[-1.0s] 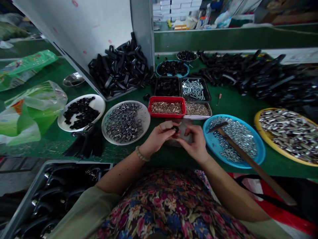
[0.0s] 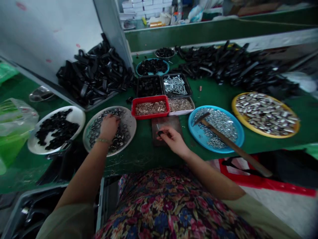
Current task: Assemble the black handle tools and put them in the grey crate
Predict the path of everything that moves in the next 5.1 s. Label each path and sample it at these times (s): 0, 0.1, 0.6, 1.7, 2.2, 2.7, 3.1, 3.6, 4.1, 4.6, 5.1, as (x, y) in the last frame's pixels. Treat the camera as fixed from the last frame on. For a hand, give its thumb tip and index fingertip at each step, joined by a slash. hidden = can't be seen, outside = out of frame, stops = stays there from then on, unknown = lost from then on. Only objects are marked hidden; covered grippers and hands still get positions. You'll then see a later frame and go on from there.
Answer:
black curved handle with barrel: hidden hidden hidden hidden hidden hidden (112, 82) (163, 123) (173, 129) (172, 134) (174, 137)
small black plunger with bolt: (160, 133) (162, 134) (196, 136) (199, 141) (193, 129) (187, 124) (187, 124) (183, 135) (189, 138) (186, 146) (187, 143)
small metal spring: hidden hidden (193, 129) (194, 135) (187, 124) (180, 120) (181, 120) (180, 129) (184, 133) (182, 141) hidden
left hand: (120, 121)/(119, 121) (122, 119)/(120, 120) (196, 136)/(195, 125) (197, 134)/(197, 132) (183, 117)/(188, 112) (136, 96)/(130, 97) (121, 82)/(116, 78) (175, 124)/(169, 113) (182, 131)/(179, 121) (183, 139)/(178, 129) (186, 144)/(179, 129)
right hand: (161, 135)/(160, 132) (163, 137)/(160, 134) (202, 140)/(197, 133) (204, 143)/(198, 138) (195, 132)/(192, 128) (189, 126)/(188, 123) (190, 126)/(189, 123) (189, 139)/(181, 133) (191, 139)/(188, 136) (189, 147)/(186, 146) (191, 144)/(189, 138)

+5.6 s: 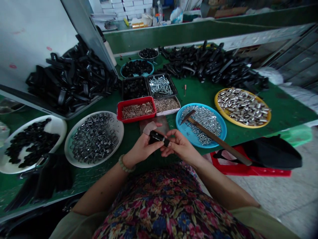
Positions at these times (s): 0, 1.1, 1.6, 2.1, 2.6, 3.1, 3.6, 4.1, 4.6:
wooden-handled hammer: (217, 139) (217, 139) (217, 139) (206, 134) (190, 134) (217, 131) stops
black curved handle with barrel: (155, 137) (155, 132) (155, 133) (157, 131) (156, 132) (154, 121) (155, 120) (151, 123) (163, 124)
small black plunger with bolt: (166, 142) (158, 135) (158, 135) (159, 135) (159, 135) (161, 116) (163, 120) (160, 122) hidden
chrome metal cap: hidden hidden hidden hidden hidden hidden (229, 100) (158, 114) (161, 113)
left hand: (164, 142)/(161, 126) (156, 137)/(156, 125) (157, 137)/(155, 124) (157, 136)/(154, 123) (157, 136)/(159, 126) (161, 118)/(157, 113) (163, 121)/(156, 113) (160, 124)/(152, 112) (171, 121)/(171, 120)
right hand: (167, 142)/(167, 137) (156, 116)/(152, 116) (158, 127)/(158, 127) (192, 125)/(192, 121) (177, 126)/(176, 121) (243, 103)/(238, 103) (228, 96)/(230, 95) (162, 119)/(162, 116) (171, 115)/(166, 112)

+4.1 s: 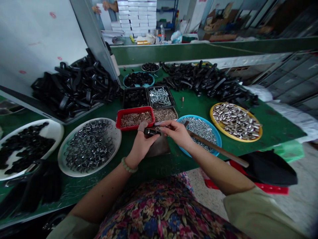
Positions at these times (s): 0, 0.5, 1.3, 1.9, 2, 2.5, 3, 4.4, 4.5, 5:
wooden-handled hammer: (215, 147) (215, 147) (215, 147) (215, 147) (215, 147) (215, 147) (215, 147) (215, 147) (215, 147) (209, 151)
black curved handle with barrel: (150, 133) (160, 135) (152, 135) (155, 144) (154, 146) (151, 143) (144, 143) (147, 141) (148, 141) (149, 144)
black curved lever handle: hidden hidden (196, 101) (180, 131) (174, 146) (172, 160) hidden (152, 133) stops
chrome metal cap: (157, 124) (159, 125) (146, 123) (155, 129) (155, 130) (154, 138) (153, 134) (156, 138) stops
left hand: (159, 134)/(152, 122) (169, 132)/(169, 131) (153, 123)/(152, 124) (156, 132)/(156, 132) (157, 134)/(158, 133) (155, 144)/(156, 143) (145, 145)/(151, 136) (145, 134)/(147, 133) (146, 136)/(148, 134) (149, 143)/(150, 138)
right hand: (161, 129)/(161, 126) (170, 126)/(164, 123) (194, 101)/(196, 100) (181, 112)/(177, 119) (170, 123)/(169, 132) (152, 135)/(156, 143) (148, 118)/(149, 117) (158, 135)/(158, 135) (158, 136)/(157, 135) (189, 137)/(188, 132)

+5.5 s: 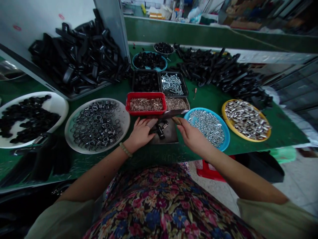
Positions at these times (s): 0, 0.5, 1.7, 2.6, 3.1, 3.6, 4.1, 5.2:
wooden-handled hammer: (196, 141) (227, 148) (225, 143) (225, 143) (225, 143) (225, 143) (215, 144) (199, 141)
black curved lever handle: (159, 122) (163, 122) (165, 135) stops
left hand: (154, 133)/(156, 120) (159, 130)/(164, 124) (175, 97)/(176, 97) (161, 128)/(161, 125) (160, 132)/(161, 129) (160, 132)/(161, 129) (160, 133)/(161, 129) (174, 101)/(174, 103)
right hand: (175, 127)/(172, 120) (202, 129)/(204, 122) (181, 103)/(180, 110) (171, 112)/(172, 113) (166, 117)/(165, 119) (167, 120)/(164, 119) (202, 133)/(201, 125) (191, 130)/(188, 121)

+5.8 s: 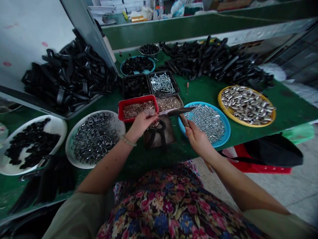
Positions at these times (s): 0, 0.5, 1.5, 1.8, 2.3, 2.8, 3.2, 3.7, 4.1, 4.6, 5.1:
wooden-handled hammer: (195, 138) (193, 140) (184, 145) (188, 143) (210, 132) (210, 132) (210, 132) (210, 132) (214, 134) (219, 137) (192, 145)
small pink-handled awl: (187, 87) (187, 87) (187, 87) (187, 87) (187, 87) (170, 107) (159, 120) (150, 117) (159, 103) (189, 85) (189, 85)
left hand: (158, 116)/(158, 116) (158, 128)/(159, 127) (157, 132)/(158, 129) (157, 132)/(158, 130) (154, 133)/(155, 130) (153, 133)/(155, 131) (154, 134)/(155, 131) (154, 135)/(156, 131) (155, 131)/(155, 130) (158, 132)/(159, 129) (153, 143)/(153, 133)
right hand: (186, 128)/(183, 121) (184, 130)/(181, 123) (178, 136)/(174, 128) (182, 133)/(179, 125) (190, 90)/(192, 90) (171, 99)/(172, 100) (158, 119)/(159, 123) (148, 120)/(150, 121) (158, 104)/(160, 105) (197, 121)/(196, 113) (185, 136)/(180, 127)

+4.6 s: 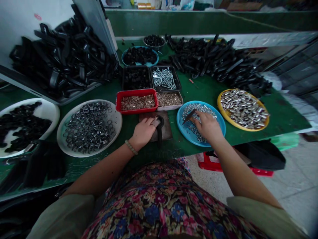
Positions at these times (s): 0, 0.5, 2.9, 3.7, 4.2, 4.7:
wooden-handled hammer: (215, 136) (188, 141) hidden hidden hidden hidden
black curved handle with barrel: (153, 126) (146, 130) (82, 170) (107, 206) (88, 195) (71, 184)
black curved lever handle: (160, 132) (158, 133) (108, 152) (122, 175) (106, 175) (90, 176)
chrome metal cap: (157, 119) (154, 120) (53, 143) (76, 195) hidden hidden
black plastic strip: hidden hidden outside (64, 238) (63, 207) (63, 185)
left hand: (155, 127)/(156, 125) (149, 138)/(150, 128) outside outside/(61, 225) (109, 184)/(104, 164) (67, 196)/(78, 174)
right hand: (195, 119)/(195, 112) (182, 133)/(178, 123) (100, 150)/(110, 150) (115, 177)/(131, 177) unknown

